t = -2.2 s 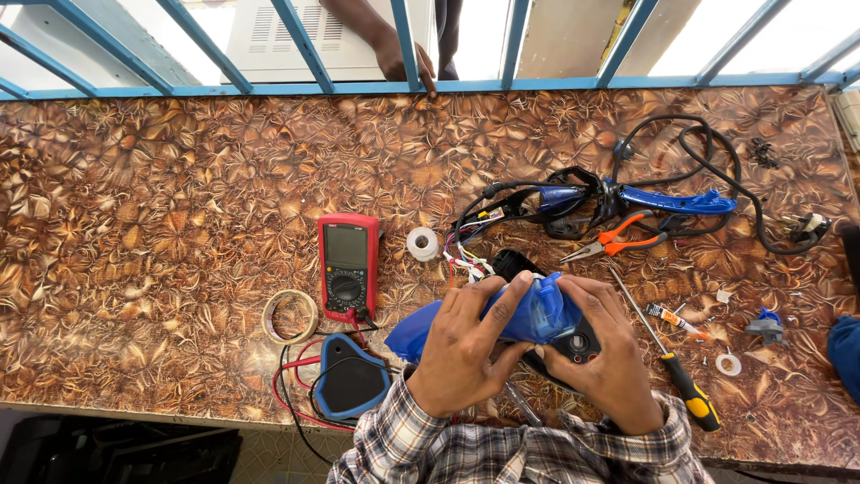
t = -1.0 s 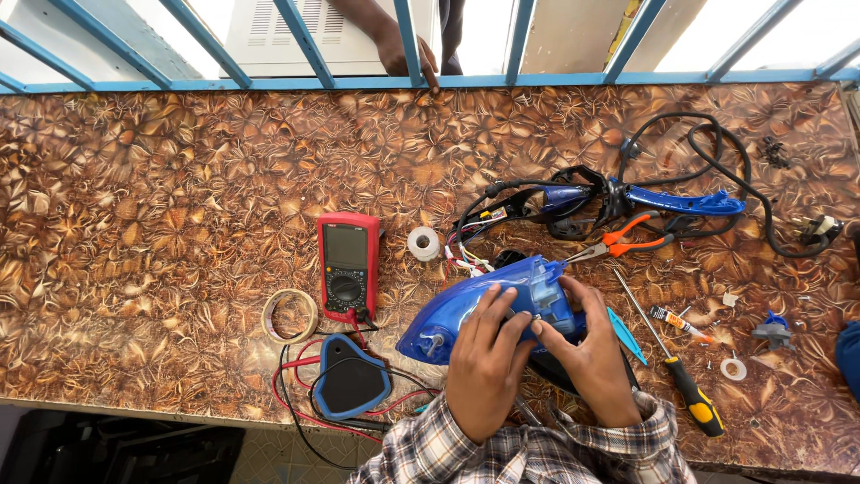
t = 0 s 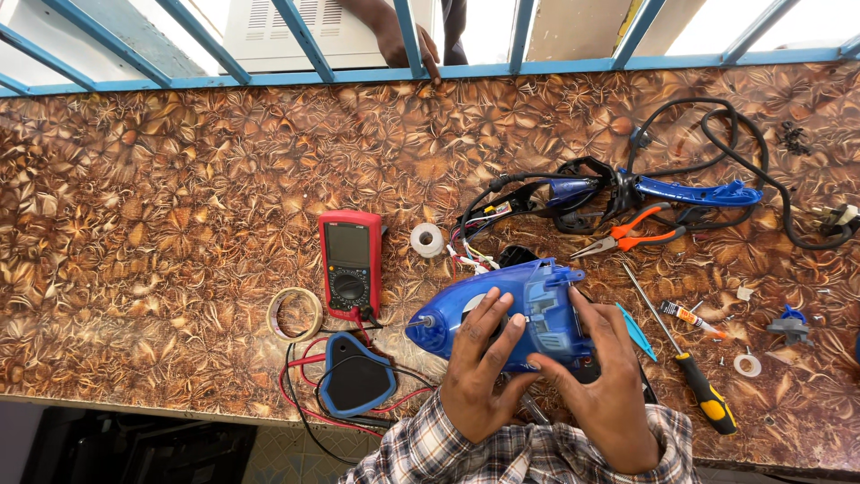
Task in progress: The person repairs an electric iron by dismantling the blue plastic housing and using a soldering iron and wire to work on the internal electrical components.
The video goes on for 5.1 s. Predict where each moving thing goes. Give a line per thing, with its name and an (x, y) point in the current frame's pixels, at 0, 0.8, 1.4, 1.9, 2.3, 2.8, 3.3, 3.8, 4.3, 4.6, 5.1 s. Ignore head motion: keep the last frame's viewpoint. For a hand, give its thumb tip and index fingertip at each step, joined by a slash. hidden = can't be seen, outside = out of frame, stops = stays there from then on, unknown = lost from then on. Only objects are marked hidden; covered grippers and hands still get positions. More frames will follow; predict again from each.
blue plastic iron housing: (500, 317) (504, 315) (502, 316) (504, 314) (511, 308) (541, 298) (533, 319) (459, 304) (451, 304) stops
black oval dial with silver-white ring: (480, 311) (484, 309) (483, 310) (488, 307) (503, 306) (537, 305) (534, 321) (433, 273) (419, 276) stops
left hand: (539, 373)/(521, 321) (543, 370)/(527, 321) (543, 370)/(530, 324) (549, 369)/(537, 322) (555, 356)/(551, 312) (463, 305)/(459, 279) (517, 344)/(515, 305) (423, 297)/(446, 284) (407, 300)/(431, 283) (407, 302)/(430, 297) (410, 305)/(433, 292)
right hand: (534, 360)/(574, 288) (537, 361)/(577, 290) (538, 361)/(577, 291) (544, 357)/(582, 289) (556, 326)/(587, 279) (588, 294)/(605, 245) (570, 283)/(601, 207) (558, 318)/(545, 295) (553, 341)/(550, 337) stops

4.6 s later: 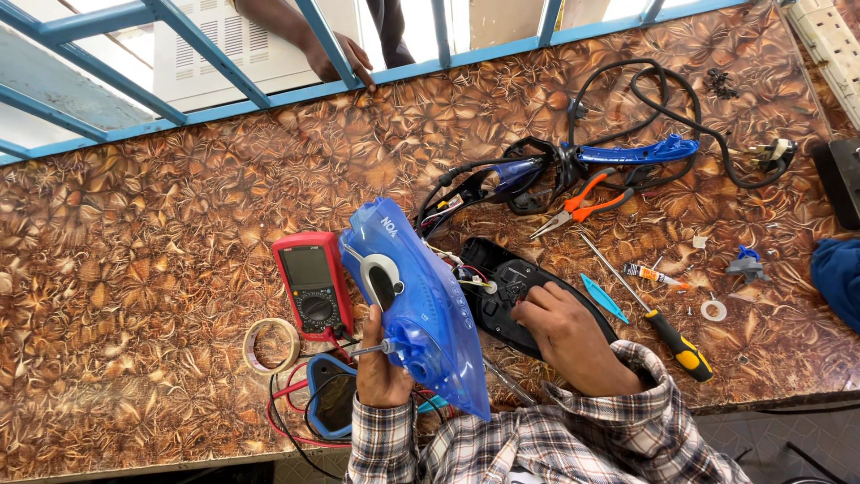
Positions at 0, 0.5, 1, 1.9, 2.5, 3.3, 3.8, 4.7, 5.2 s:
blue plastic iron housing: (417, 304) (419, 304) (426, 302) (469, 326) (460, 321) (397, 325) (375, 341) (378, 359) (403, 297)
black oval dial with silver-white ring: (380, 282) (385, 284) (404, 292) (480, 320) (470, 319) (380, 327) (340, 330) (340, 332) (394, 274)
left hand: (373, 310)/(396, 301) (377, 312)/(399, 295) (392, 318)/(406, 316) (466, 340)/(461, 302) (447, 331)/(441, 305) (336, 323)/(375, 284) (338, 295)/(359, 267) (305, 316)/(362, 282) (332, 296)/(345, 256)
right hand: (525, 317)/(518, 321) (520, 319)/(518, 320) (521, 325)/(505, 311) (476, 284)/(479, 280) (472, 283)/(472, 281) (562, 349)/(548, 321) (614, 314)/(613, 299) (599, 306)/(595, 284) (598, 301)/(601, 289)

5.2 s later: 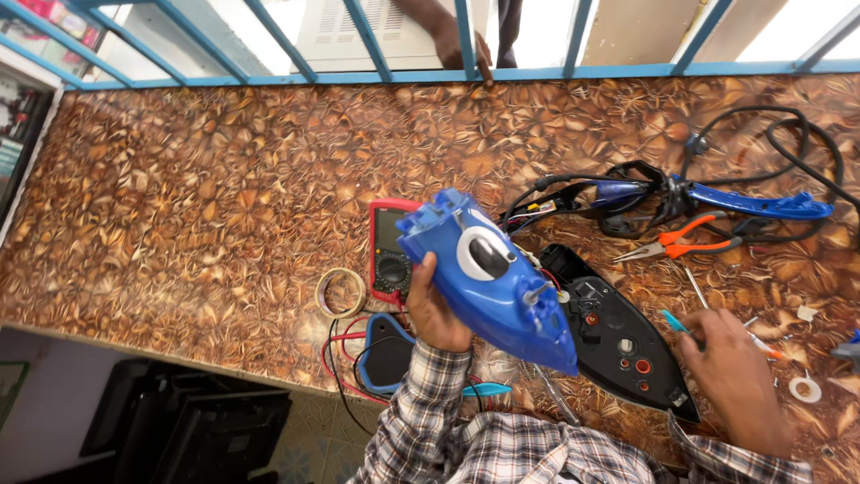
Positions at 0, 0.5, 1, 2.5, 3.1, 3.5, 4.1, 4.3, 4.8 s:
blue plastic iron housing: (489, 278) (474, 285) (474, 329) (536, 329) (541, 330) stops
black oval dial with silver-white ring: (486, 254) (458, 263) (444, 306) (548, 330) (557, 330) stops
teal plastic pry tool: (677, 325) (707, 320) (679, 311) (673, 318) stops
left hand: (428, 258)/(444, 227) (403, 265)/(428, 236) (419, 279)/(430, 274) (524, 297)/(522, 274) (534, 295)/(531, 271) (532, 296)/(534, 276) (536, 295)/(539, 276) (541, 293)/(540, 272) (546, 295)/(541, 265)
right hand: (676, 343)/(682, 332) (700, 329)/(708, 319) (688, 321)/(674, 313) (552, 304)/(563, 292) (563, 297)/(567, 301) (569, 301)/(571, 305) (571, 307)/(574, 309) (567, 303)/(569, 299) (577, 296)/(579, 300)

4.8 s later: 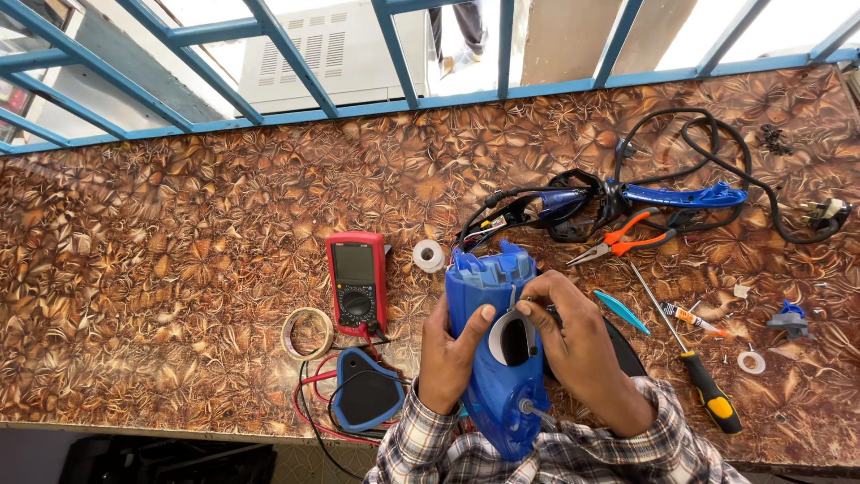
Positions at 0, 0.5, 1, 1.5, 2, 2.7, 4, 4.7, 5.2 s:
blue plastic iron housing: (499, 346) (489, 345) (497, 356) (496, 350) (483, 344) (495, 351) (487, 336) stops
black oval dial with silver-white ring: (513, 340) (486, 338) (484, 351) (482, 338) (472, 324) (498, 332) (525, 310) (534, 312) (538, 310)
left hand: (492, 308)/(488, 278) (474, 303)/(474, 274) (486, 313)/(488, 294) (489, 312)/(490, 300) (464, 306)/(464, 281) (485, 310)/(486, 286) (463, 298)/(468, 273) (466, 292)/(471, 286) (466, 292)/(471, 279)
right hand: (522, 304)/(526, 307) (517, 345)/(493, 316) (508, 349)/(499, 336) (505, 345)/(506, 346) (518, 341)/(516, 297) (516, 316)/(519, 315) (560, 304)/(552, 291) (561, 303)/(550, 280) (561, 301)/(548, 276)

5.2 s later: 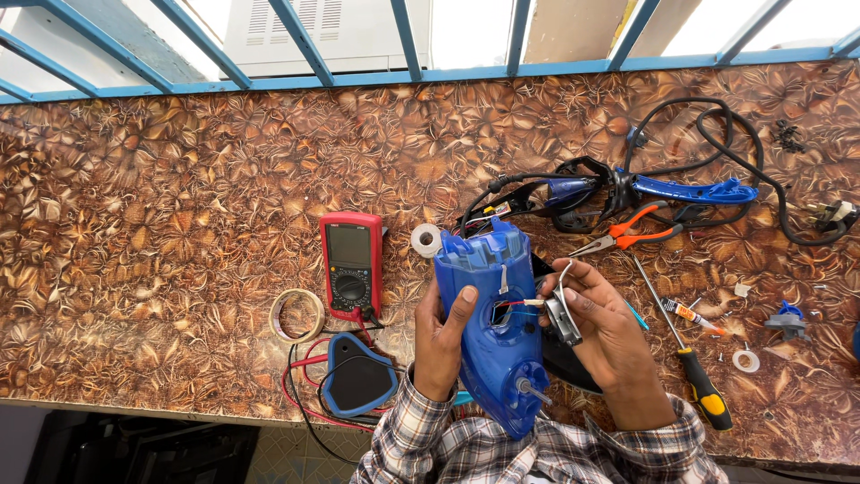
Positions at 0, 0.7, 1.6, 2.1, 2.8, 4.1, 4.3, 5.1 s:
blue plastic iron housing: (493, 325) (512, 302) (532, 291) (554, 289) (549, 305) (540, 300) (540, 298) (549, 308)
black oval dial with silver-white ring: (563, 311) (598, 267) (569, 247) stops
left hand: (473, 282)/(478, 267) (464, 269)/(476, 254) (476, 280)/(468, 260) (499, 282)/(496, 259) (458, 272)/(467, 261) (473, 265)/(472, 257) (472, 261)/(479, 257) (456, 272)/(467, 261)
right hand: (567, 292)/(554, 265) (610, 262)/(608, 223) (561, 371)/(590, 285) (582, 351)/(611, 292) (578, 375)/(611, 317) (558, 367)/(594, 311) (557, 367)/(594, 303) (578, 378)/(602, 318)

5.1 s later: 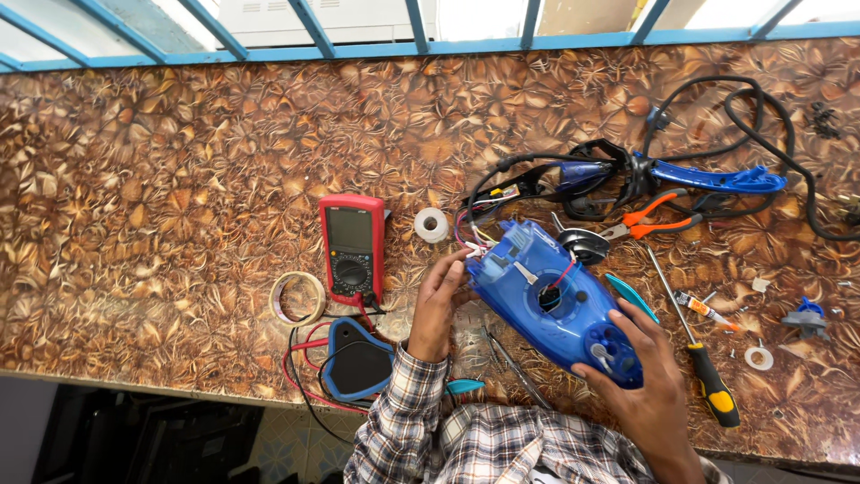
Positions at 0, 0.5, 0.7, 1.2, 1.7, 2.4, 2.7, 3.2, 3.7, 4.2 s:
blue plastic iron housing: (555, 302) (581, 311) (590, 306) (599, 297) (595, 296) (566, 305) (557, 311) (560, 310) (564, 318) (565, 319)
left hand: (458, 262)/(470, 250) (464, 260)/(483, 255) (477, 268)/(482, 249) (480, 266)/(486, 250) (516, 292)/(511, 279) (511, 300)/(504, 281) (481, 300)/(473, 279) (474, 275)/(486, 264) (468, 277)/(479, 274) (471, 268)/(470, 277)
right hand: (582, 375)/(611, 315) (608, 378)/(640, 322) (626, 367)/(654, 316) (634, 350)/(663, 303) (633, 347)/(661, 302) (593, 373)/(629, 316) (585, 381)/(619, 322) (589, 379)/(619, 321) (595, 388)/(622, 327) (591, 388)/(620, 328)

